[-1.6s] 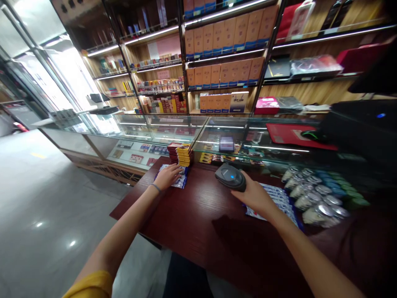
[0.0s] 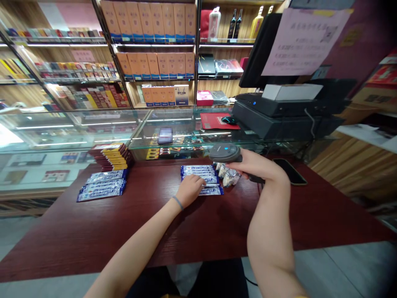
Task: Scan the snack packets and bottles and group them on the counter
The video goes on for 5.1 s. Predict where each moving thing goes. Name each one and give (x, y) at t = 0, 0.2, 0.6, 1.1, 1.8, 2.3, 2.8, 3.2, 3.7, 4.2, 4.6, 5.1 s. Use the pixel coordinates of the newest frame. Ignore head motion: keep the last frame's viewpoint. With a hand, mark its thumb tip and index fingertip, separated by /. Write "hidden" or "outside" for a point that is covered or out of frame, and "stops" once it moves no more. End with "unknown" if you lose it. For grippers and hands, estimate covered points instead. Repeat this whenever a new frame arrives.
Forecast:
dark gray barcode scanner: hidden (223, 153) (213, 146) (183, 153) (176, 163) (171, 164) (166, 168) (168, 166) (180, 156) (211, 146) (231, 143) (226, 143)
blue and white snack packet: (208, 185) (204, 180) (167, 170) (151, 170) (150, 170) (127, 162) (105, 181) (109, 179) hidden hidden hidden hidden
blue and white snack packet: (210, 191) (210, 191) (210, 191) (210, 191) (210, 191) (210, 191) (210, 191) (210, 191) (210, 191) (210, 191) (210, 191) (199, 182)
left hand: (204, 187)/(206, 186) (199, 179)/(202, 178) (167, 167)/(167, 163) (152, 167)/(155, 165) (150, 166)/(155, 166) (124, 169)/(126, 159) (101, 184)/(108, 181) (102, 184)/(109, 180) (123, 176)/(127, 169) (184, 177)/(188, 171) (207, 187)/(208, 182) (203, 186)/(205, 181)

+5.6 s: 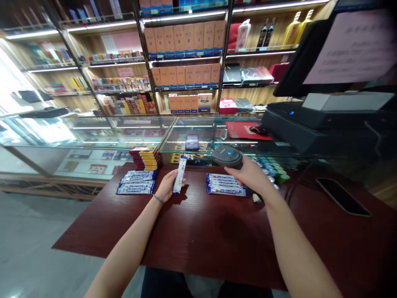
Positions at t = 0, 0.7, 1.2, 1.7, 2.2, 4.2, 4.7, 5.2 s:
dark gray barcode scanner: (228, 156) (203, 172) (194, 176) (185, 183) (186, 182) (266, 165) (227, 161) (203, 171)
blue and white snack packet: (180, 175) (180, 175) (161, 166) (139, 185) (141, 186) hidden hidden hidden
blue and white snack packet: (227, 192) (227, 192) (227, 192) (227, 192) (227, 192) (230, 176) (183, 175) (179, 174)
left hand: (180, 170)/(182, 172) (176, 170)/(179, 171) (158, 170)/(158, 163) (134, 186)/(139, 180) (137, 186)/(142, 180) (226, 182)/(228, 173) (181, 170)/(184, 170) (179, 170)/(182, 171)
right hand: (225, 168)/(226, 157) (205, 185)/(205, 172) (196, 187)/(195, 174) (188, 194)/(187, 181) (188, 193)/(187, 181) (267, 178)/(266, 172) (226, 173)/(226, 160) (206, 183)/(204, 171)

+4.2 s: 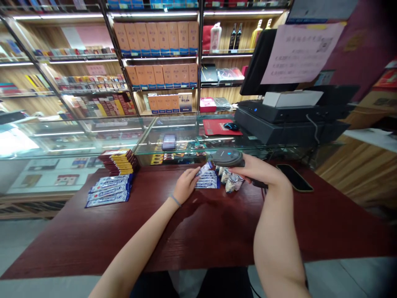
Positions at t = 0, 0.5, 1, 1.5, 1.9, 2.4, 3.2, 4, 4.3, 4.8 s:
dark gray barcode scanner: (228, 158) (196, 158) (177, 169) (174, 169) (164, 176) (154, 187) (154, 190) (179, 168) (197, 161) (230, 153)
blue and white snack packet: (202, 171) (158, 175) (154, 175) (153, 174) (124, 170) (105, 197) (106, 197) hidden hidden hidden
left hand: (199, 177)/(201, 168) (156, 171)/(160, 170) (154, 171)/(158, 172) (153, 170)/(155, 168) (125, 175)/(126, 168) (104, 200)/(112, 193) (107, 202)/(112, 192) (128, 193)/(133, 182) (171, 184)/(175, 175) (204, 188)/(206, 181)
right hand: (228, 170)/(229, 164) (195, 169)/(196, 157) (179, 180)/(178, 169) (176, 181)/(177, 171) (166, 187)/(167, 175) (156, 199)/(158, 186) (157, 200)/(157, 188) (182, 179)/(178, 167) (200, 172)/(197, 164) (229, 166)/(233, 166)

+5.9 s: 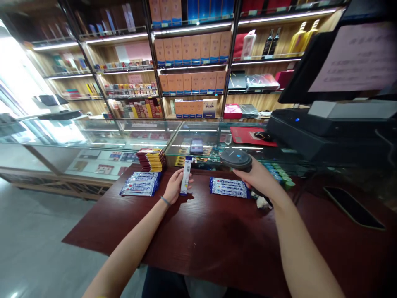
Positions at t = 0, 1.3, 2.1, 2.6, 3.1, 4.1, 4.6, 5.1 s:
dark gray barcode scanner: (236, 159) (200, 176) (187, 187) (188, 187) (194, 179) (274, 162) (273, 160) (232, 159)
blue and white snack packet: (186, 176) (173, 169) (146, 176) (147, 176) (147, 176) hidden hidden hidden
blue and white snack packet: (230, 194) (230, 194) (230, 194) (230, 194) (230, 194) (235, 193) (233, 186) (186, 174)
left hand: (185, 173)/(186, 170) (174, 168)/(174, 164) (144, 178)/(149, 175) (142, 177)/(149, 175) (148, 174)/(153, 172) (230, 196)/(233, 187) (226, 189)/(228, 183) (185, 173)/(187, 171)
right hand: (233, 170)/(234, 161) (203, 188)/(202, 176) (189, 198)/(189, 185) (191, 198)/(190, 185) (196, 191)/(195, 178) (269, 176)/(280, 178) (268, 172)/(274, 173) (229, 170)/(229, 161)

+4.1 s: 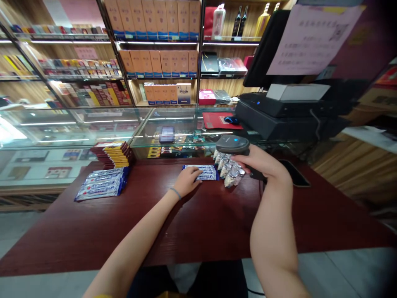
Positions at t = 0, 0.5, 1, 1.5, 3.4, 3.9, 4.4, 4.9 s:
dark gray barcode scanner: (233, 144) (233, 142) (197, 145) (174, 164) (155, 179) (174, 162) (209, 147) (226, 142)
blue and white snack packet: (204, 178) (201, 171) (151, 166) (146, 166) (102, 178) hidden hidden hidden
left hand: (201, 181)/(203, 172) (196, 175)/(198, 169) (152, 166)/(155, 162) (149, 164)/(153, 161) (101, 180)/(104, 175) (134, 170)/(136, 162) (188, 172)/(191, 165) (200, 178)/(203, 173)
right hand: (230, 157)/(238, 158) (228, 155)/(234, 155) (194, 157)/(195, 147) (175, 175)/(174, 162) (159, 190)/(158, 176) (176, 173)/(175, 160) (209, 161)/(207, 154) (224, 157)/(225, 151)

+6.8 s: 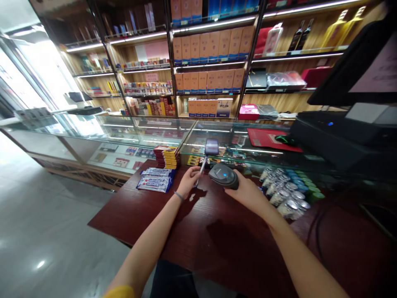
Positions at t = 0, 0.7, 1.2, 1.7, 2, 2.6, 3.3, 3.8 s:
dark gray barcode scanner: (223, 176) (200, 188) (198, 190) (217, 178) (249, 170) (312, 179) (303, 171) (249, 168)
blue and white snack packet: (201, 171) (159, 177) (158, 177) hidden hidden hidden hidden hidden
blue and white snack packet: (241, 191) (241, 191) (241, 191) (241, 191) (241, 191) (262, 193) (260, 183) (207, 177)
left hand: (202, 172)/(200, 169) (155, 180)/(161, 175) (152, 181)/(159, 176) (174, 176)/(179, 170) (206, 180)/(211, 174) (246, 194)/(250, 187) (237, 183)/(239, 185) (201, 175)/(204, 177)
right hand: (226, 189)/(225, 177) (203, 200)/(203, 186) (201, 202)/(201, 188) (220, 190)/(219, 177) (250, 182)/(246, 172) (308, 193)/(316, 195) (298, 185)/(304, 187) (248, 181)/(249, 166)

